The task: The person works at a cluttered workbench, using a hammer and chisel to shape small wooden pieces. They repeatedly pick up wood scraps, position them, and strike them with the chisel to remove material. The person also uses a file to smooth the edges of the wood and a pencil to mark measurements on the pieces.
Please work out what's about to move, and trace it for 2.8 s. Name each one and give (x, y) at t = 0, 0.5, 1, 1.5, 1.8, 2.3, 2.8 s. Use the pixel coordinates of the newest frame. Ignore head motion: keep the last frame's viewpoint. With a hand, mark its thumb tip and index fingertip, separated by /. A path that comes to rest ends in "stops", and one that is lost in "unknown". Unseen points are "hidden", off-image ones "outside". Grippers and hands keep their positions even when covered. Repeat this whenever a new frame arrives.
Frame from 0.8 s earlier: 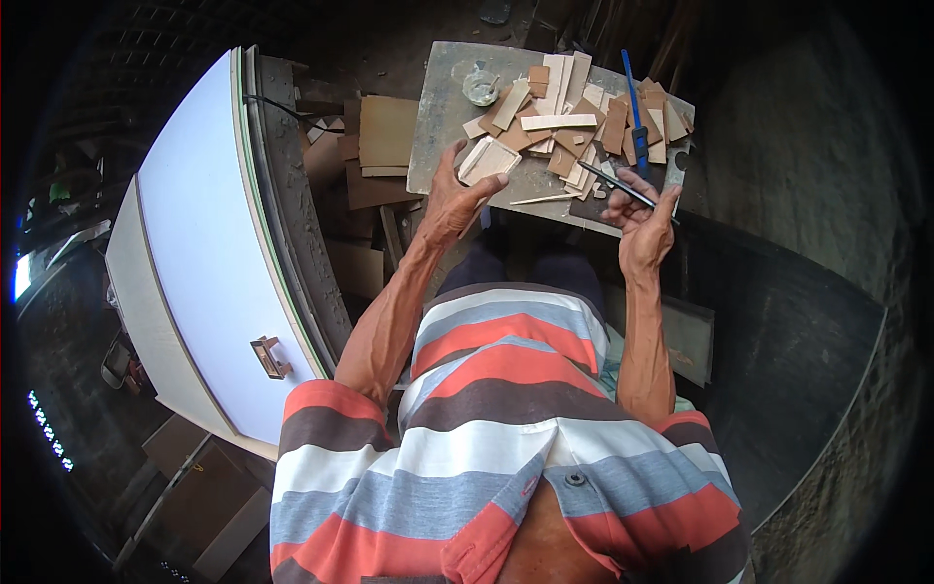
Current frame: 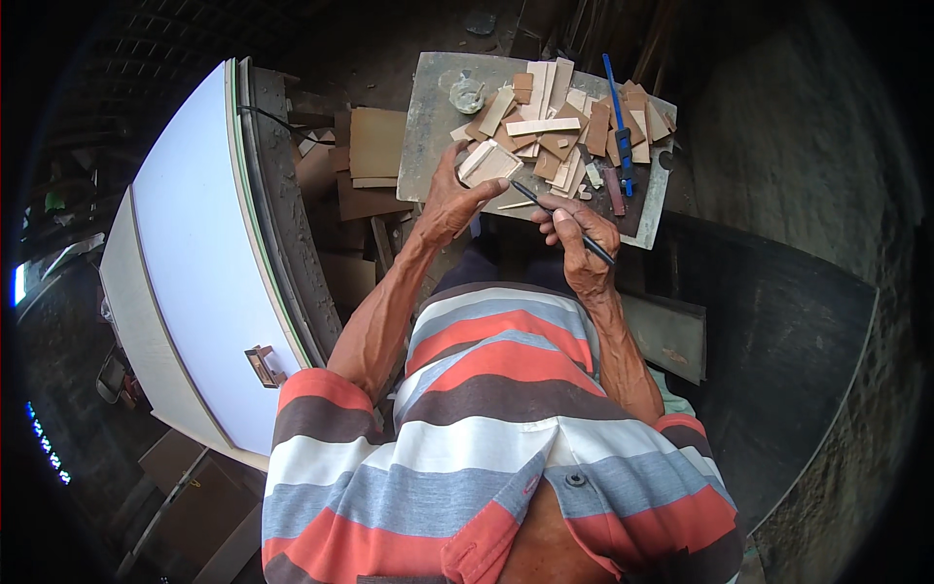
small wooden box: (489, 165) (486, 165) (490, 169) (481, 162) (473, 172) (464, 171) (523, 181)
dark metal chisel: (563, 223) (571, 225) (561, 223) (582, 218) (581, 187) (578, 144) hidden
left hand: (507, 186)/(469, 146) (501, 185)/(463, 146) (508, 188)/(467, 147) (493, 180)/(466, 144) (486, 189)/(462, 151) (483, 198)/(444, 141) (502, 212)/(525, 133)
right hand: (564, 213)/(545, 199) (566, 216)/(549, 203) (558, 213)/(541, 200) (592, 186)/(565, 207) (570, 155)/(576, 144) (555, 152)/(561, 145) (558, 154)/(542, 173)

